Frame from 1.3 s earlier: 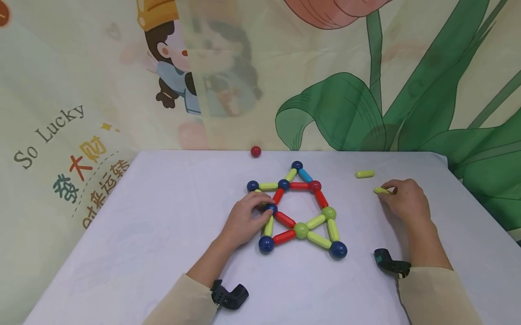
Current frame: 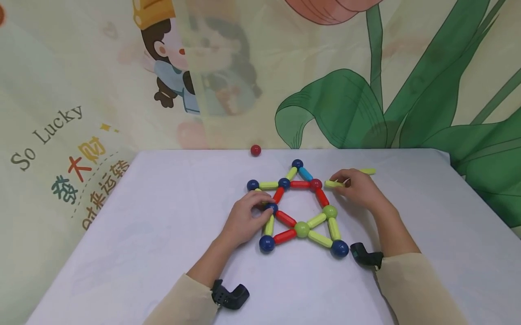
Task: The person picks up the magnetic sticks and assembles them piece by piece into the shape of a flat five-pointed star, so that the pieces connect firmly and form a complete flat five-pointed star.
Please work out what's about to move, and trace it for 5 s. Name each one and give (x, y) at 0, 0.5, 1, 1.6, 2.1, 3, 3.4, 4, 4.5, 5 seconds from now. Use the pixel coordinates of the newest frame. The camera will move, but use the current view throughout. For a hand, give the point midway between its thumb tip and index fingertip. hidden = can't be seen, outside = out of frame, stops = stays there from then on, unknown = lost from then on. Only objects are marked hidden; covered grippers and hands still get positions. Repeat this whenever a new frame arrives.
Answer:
lime green magnetic stick: (368, 171) (368, 171) (368, 171) (366, 172) (361, 175) (356, 182) (349, 192) (358, 184) (348, 202) (345, 206)
right hand: (332, 186) (329, 188) (333, 185) (368, 173) (364, 177) (359, 182) (349, 194) (361, 187) (352, 201) (348, 201)

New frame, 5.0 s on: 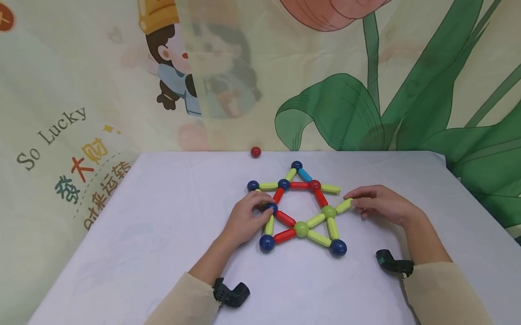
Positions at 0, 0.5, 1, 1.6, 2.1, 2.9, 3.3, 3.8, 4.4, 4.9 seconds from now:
red magnetic ball: (256, 153) (256, 153) (256, 153) (256, 153) (256, 153) (256, 153) (247, 154) (254, 157) (260, 145) (278, 139)
right hand: (346, 201) (345, 198) (341, 181) (298, 150) (270, 148) (258, 156) (246, 158) (253, 160) (259, 148) (275, 144)

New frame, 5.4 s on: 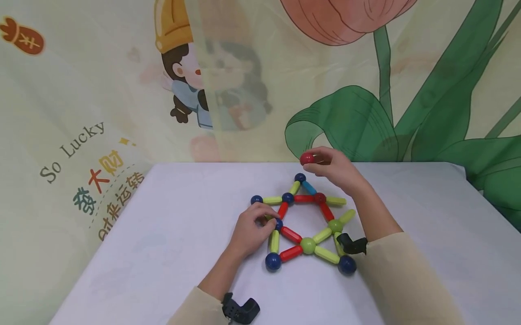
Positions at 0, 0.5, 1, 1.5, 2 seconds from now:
red magnetic ball: (307, 159) (333, 172) (356, 191) (360, 206) (355, 205)
right hand: (304, 161) (330, 174) (350, 194) (356, 209) (351, 208)

